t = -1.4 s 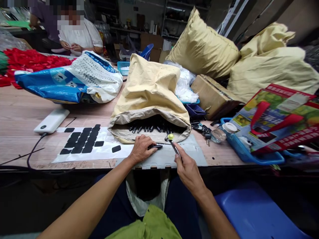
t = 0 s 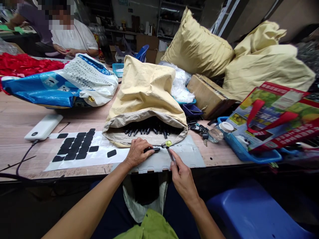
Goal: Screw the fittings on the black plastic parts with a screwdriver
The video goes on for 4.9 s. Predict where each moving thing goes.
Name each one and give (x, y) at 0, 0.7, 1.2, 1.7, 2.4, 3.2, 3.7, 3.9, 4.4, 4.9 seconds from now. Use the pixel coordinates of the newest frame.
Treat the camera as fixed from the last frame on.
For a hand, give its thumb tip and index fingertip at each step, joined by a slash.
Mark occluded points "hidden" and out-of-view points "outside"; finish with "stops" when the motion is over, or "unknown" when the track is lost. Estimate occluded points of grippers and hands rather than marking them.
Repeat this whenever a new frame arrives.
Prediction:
small hammer with yellow-tipped head: (173, 159) (184, 155) (194, 155) (195, 161) (195, 161) (195, 161) (195, 161) (195, 161) (196, 162) (169, 161)
black plastic pen-shaped part: (152, 150) (151, 148) (151, 147) (152, 147) (157, 194) hidden hidden hidden hidden hidden
left hand: (154, 151)/(153, 149) (152, 146)/(152, 148) (151, 143)/(148, 150) (151, 143)/(148, 150) (157, 194)/(157, 190) (139, 128)/(136, 129) (151, 150)/(150, 148) (152, 150)/(151, 147) stops
right hand: (173, 162)/(170, 149) (185, 159)/(183, 145) (194, 157)/(192, 147) (155, 148)/(153, 145) (172, 140)/(173, 143) (172, 140)/(172, 141) (172, 141)/(172, 142) (173, 141)/(173, 143) (194, 160)/(198, 155) (170, 167)/(169, 154)

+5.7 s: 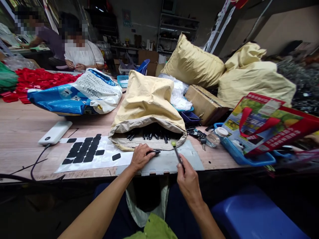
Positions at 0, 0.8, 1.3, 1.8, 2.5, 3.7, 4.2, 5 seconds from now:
small hammer with yellow-tipped head: (179, 159) (194, 152) (196, 157) (196, 157) (196, 157) (196, 157) (195, 154) (163, 162)
black plastic pen-shaped part: (153, 153) (153, 152) (160, 173) hidden hidden hidden hidden hidden
left hand: (154, 153)/(154, 153) (152, 149)/(150, 156) (160, 175)/(160, 172) (156, 183)/(157, 181) (139, 127)/(126, 125) (159, 159)/(159, 155) (154, 158)/(154, 154) (154, 157)/(154, 155)
right hand: (180, 164)/(178, 153) (194, 152)/(193, 146) (183, 145)/(187, 142) (183, 145)/(187, 143) (183, 146)/(187, 142) (183, 146)/(187, 143) (190, 148)/(192, 143) (166, 165)/(161, 154)

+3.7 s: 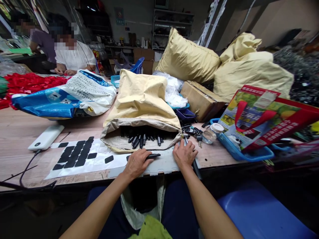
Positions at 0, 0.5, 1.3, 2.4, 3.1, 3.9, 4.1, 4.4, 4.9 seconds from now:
small hammer with yellow-tipped head: (191, 155) (190, 152) (154, 163) (190, 150) (190, 152) (191, 150) (190, 151) (191, 155) (191, 155)
black plastic pen-shaped part: (152, 156) (149, 155) (147, 155) (144, 149) (152, 196) hidden hidden hidden hidden
black plastic pen-shaped part: hidden hidden hidden hidden hidden (130, 145) (129, 150) (138, 155) (148, 160)
left hand: (153, 159)/(153, 155) (148, 158)/(148, 154) (148, 158)/(148, 155) (141, 148)/(143, 157) (150, 197)/(149, 194) (132, 148)/(131, 150) (129, 151)/(131, 154) (138, 158)/(143, 159) (142, 165)/(143, 170)
right hand: (178, 144)/(182, 140) (185, 146)/(187, 140) (159, 165)/(153, 154) (191, 147)/(190, 141) (189, 146)/(190, 141) (188, 146)/(189, 141) (189, 146)/(190, 141) (175, 147)/(174, 140) (150, 156)/(147, 166)

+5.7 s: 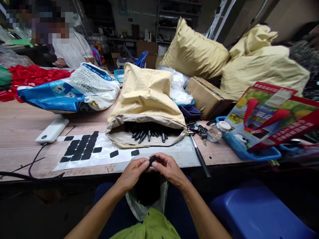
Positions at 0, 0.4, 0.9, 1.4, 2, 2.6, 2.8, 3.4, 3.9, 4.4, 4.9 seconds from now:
small hammer with yellow-tipped head: (198, 152) (198, 152) (198, 152) (198, 152) (198, 152) (198, 152) (198, 152) (200, 154) (172, 163) (177, 165) (178, 168)
black plastic pen-shaped part: (152, 161) (150, 166) (155, 171) (155, 170) (154, 175) (157, 176) (157, 167) (156, 156) stops
left hand: (151, 160)/(150, 170) (150, 161)/(150, 174) (154, 168)/(153, 182) (155, 167)/(154, 182) (155, 166)/(159, 180) (159, 169)/(159, 184) (158, 160)/(160, 170) (156, 155)/(156, 155) (156, 157)/(157, 153) stops
right hand: (151, 163)/(149, 159) (150, 165)/(148, 161) (150, 173)/(152, 172) (153, 173)/(155, 169) (157, 169)/(154, 165) (157, 171)/(156, 171) (174, 157)/(174, 148) (199, 155)/(198, 153) (176, 174)/(172, 159) (182, 172)/(177, 160) (181, 174)/(178, 162)

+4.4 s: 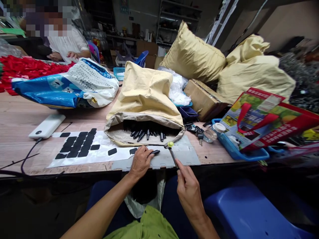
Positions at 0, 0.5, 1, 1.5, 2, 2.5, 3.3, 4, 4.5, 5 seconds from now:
small hammer with yellow-tipped head: (176, 163) (177, 166) (174, 166) (167, 162) (196, 158) (196, 159) (196, 159) (201, 161) (169, 164) (197, 159)
right hand: (180, 171)/(175, 158) (179, 172)/(176, 161) (176, 171)/(172, 160) (171, 171)/(166, 159) (197, 161)/(195, 152) (161, 146)/(157, 145) (186, 149)/(186, 144) (194, 163)/(195, 160) (168, 168)/(166, 154) (196, 159)/(194, 150)

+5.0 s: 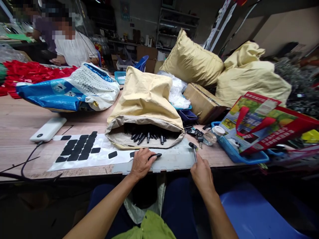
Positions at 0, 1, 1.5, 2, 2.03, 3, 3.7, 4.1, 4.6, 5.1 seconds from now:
black plastic pen-shaped part: (154, 156) (155, 158) (156, 156) (156, 155) (156, 155) (155, 154) (153, 194) hidden hidden hidden
black plastic pen-shaped part: hidden hidden hidden hidden hidden hidden hidden hidden (140, 141) (152, 154)
left hand: (156, 156)/(156, 156) (153, 157)/(156, 156) (153, 154)/(155, 155) (153, 152)/(154, 158) (153, 152)/(154, 158) (153, 155)/(155, 155) (154, 194)/(156, 192) (153, 171)/(154, 172) (140, 143)/(137, 144) (153, 156)/(151, 154)
right hand: (196, 162)/(194, 153) (157, 159)/(157, 161) (157, 158)/(157, 156) (161, 152)/(160, 155) (161, 152)/(160, 155) (160, 152)/(158, 156) (162, 150)/(160, 152) (162, 149)/(159, 152) (169, 148)/(165, 150) (196, 160)/(197, 161)

